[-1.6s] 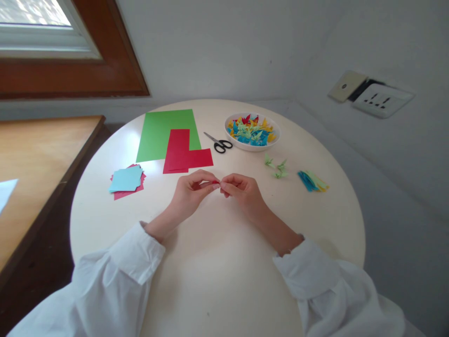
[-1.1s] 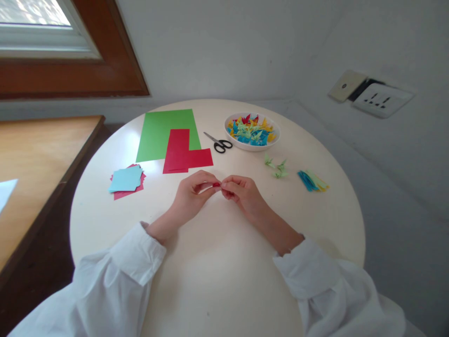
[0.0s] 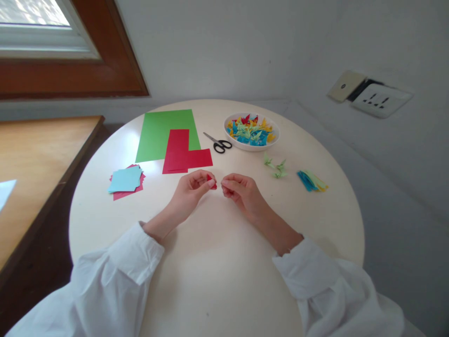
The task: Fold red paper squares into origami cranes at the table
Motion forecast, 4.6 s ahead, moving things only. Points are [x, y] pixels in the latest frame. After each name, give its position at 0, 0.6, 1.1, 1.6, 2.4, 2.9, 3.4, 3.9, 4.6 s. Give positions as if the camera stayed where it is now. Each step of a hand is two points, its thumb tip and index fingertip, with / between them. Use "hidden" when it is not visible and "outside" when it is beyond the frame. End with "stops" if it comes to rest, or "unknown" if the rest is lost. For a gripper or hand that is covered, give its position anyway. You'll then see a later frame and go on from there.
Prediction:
left hand: [217, 182]/[215, 184] [216, 181]/[212, 182] [211, 173]/[215, 181] [214, 176]/[214, 182] [214, 180]/[215, 186] [211, 176]/[211, 180] [205, 170]/[205, 177] stops
right hand: [222, 182]/[223, 186] [215, 190]/[215, 186] [216, 186]/[220, 191] [215, 189]/[216, 190] [215, 183]/[213, 189] [215, 189]/[216, 193] stops

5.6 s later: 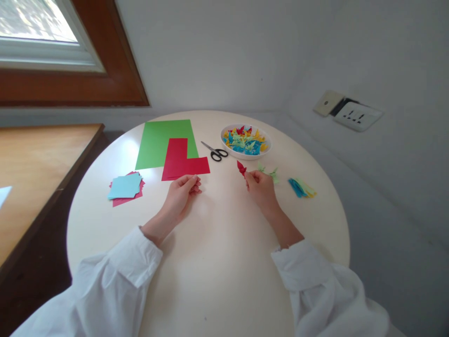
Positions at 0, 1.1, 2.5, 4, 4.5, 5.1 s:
small red origami crane: [242, 168] [252, 176] stops
red paper square: [196, 166] [196, 166] [199, 184] [212, 187] [216, 186] [216, 187]
left hand: [200, 176]/[199, 181] [193, 172]/[194, 178] [175, 180]/[183, 171] [191, 191]/[200, 191] [195, 196]/[198, 199] [195, 211]/[203, 206]
right hand: [245, 172]/[246, 182] [261, 176]/[258, 183] [195, 201]/[193, 179] [208, 197]/[209, 183] [212, 200]/[211, 203] [216, 192]/[215, 196]

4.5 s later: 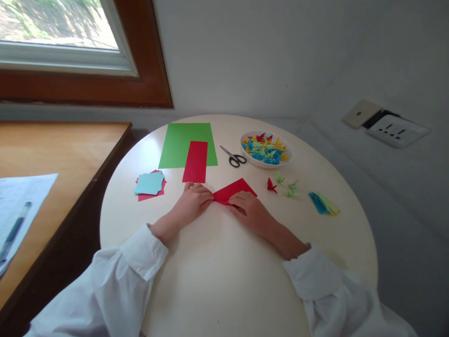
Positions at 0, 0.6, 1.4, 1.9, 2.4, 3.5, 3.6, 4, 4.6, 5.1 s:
left hand: [212, 199]/[214, 202] [212, 215]/[220, 211] [230, 250]/[238, 224] [231, 252]/[237, 224] [230, 253]/[237, 224] [230, 251]/[235, 226] [230, 250]/[235, 225] [231, 241]/[231, 220] [229, 230]/[227, 211] [229, 228]/[230, 210]
right hand: [229, 205]/[227, 208] [233, 198]/[232, 202] stops

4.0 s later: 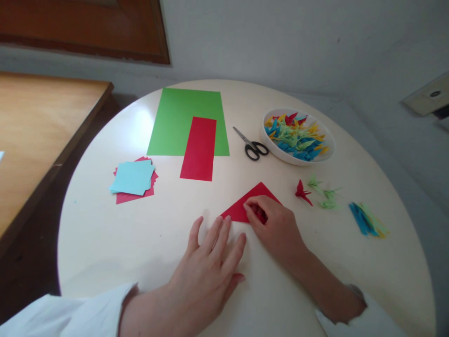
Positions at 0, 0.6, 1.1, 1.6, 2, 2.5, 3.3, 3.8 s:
left hand: [244, 271]/[244, 237] [242, 254]/[239, 222] [241, 249]/[243, 221] [243, 246]/[249, 221] [253, 247]/[259, 221] [251, 247]/[253, 222] [218, 242]/[217, 219] [239, 252]/[236, 218]
right hand: [250, 205]/[246, 210] [249, 205]/[247, 210] [249, 205]/[247, 211] [257, 201]/[254, 204] [262, 196]/[259, 197] [250, 208]/[251, 207] [247, 209]/[248, 208] [248, 218]/[239, 212]

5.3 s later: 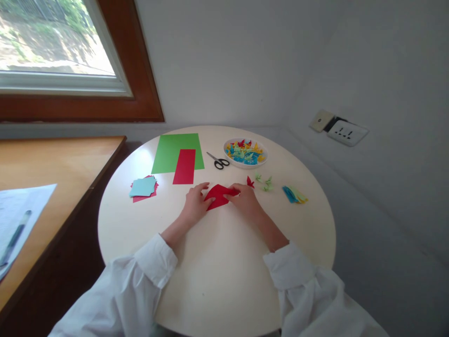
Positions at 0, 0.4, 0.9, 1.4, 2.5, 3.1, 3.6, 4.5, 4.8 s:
red paper square: [220, 196] [225, 204] [222, 208] [224, 204] stops
left hand: [211, 197]/[209, 185] [211, 202]/[222, 200] [216, 215]/[220, 216] [217, 208]/[214, 214] [218, 209]/[210, 213] [217, 209]/[209, 213] [217, 209]/[209, 212] [216, 216]/[222, 216] [222, 219]/[228, 211]
right hand: [226, 195]/[225, 194] [235, 204]/[229, 207] [231, 216]/[226, 217] [229, 207]/[227, 208] [228, 208]/[226, 195] [227, 209]/[225, 191] [227, 208]/[226, 191] [231, 206]/[231, 188] [232, 205]/[231, 187]

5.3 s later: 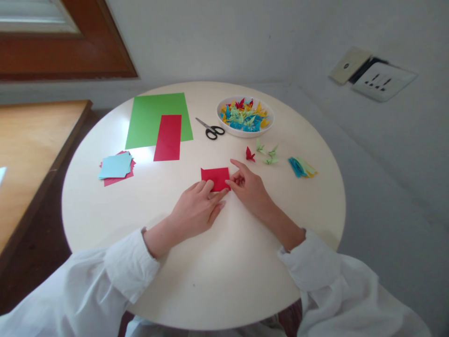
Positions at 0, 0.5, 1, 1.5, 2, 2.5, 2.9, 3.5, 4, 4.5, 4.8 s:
red paper square: [215, 180] [215, 180] [215, 180] [216, 180] [213, 179] [215, 181] [214, 193] [211, 189] [204, 189] [189, 192] [191, 189]
left hand: [223, 205]/[228, 189] [223, 202]/[223, 192] [204, 203]/[207, 196] [203, 203]/[207, 194] [203, 203]/[208, 196] [194, 197]/[197, 175] [199, 204]/[209, 196] [200, 202]/[208, 192] [194, 196]/[195, 198] [185, 187]/[181, 184] [182, 182]/[176, 172]
right hand: [229, 181]/[228, 161] [235, 189]/[221, 184] [229, 197]/[217, 191] [232, 197]/[226, 192] [215, 189]/[208, 158] [220, 183]/[220, 187] [222, 194]/[214, 200] [216, 190]/[217, 186] [204, 183]/[208, 165] [197, 192]/[197, 171] [202, 185]/[201, 178]

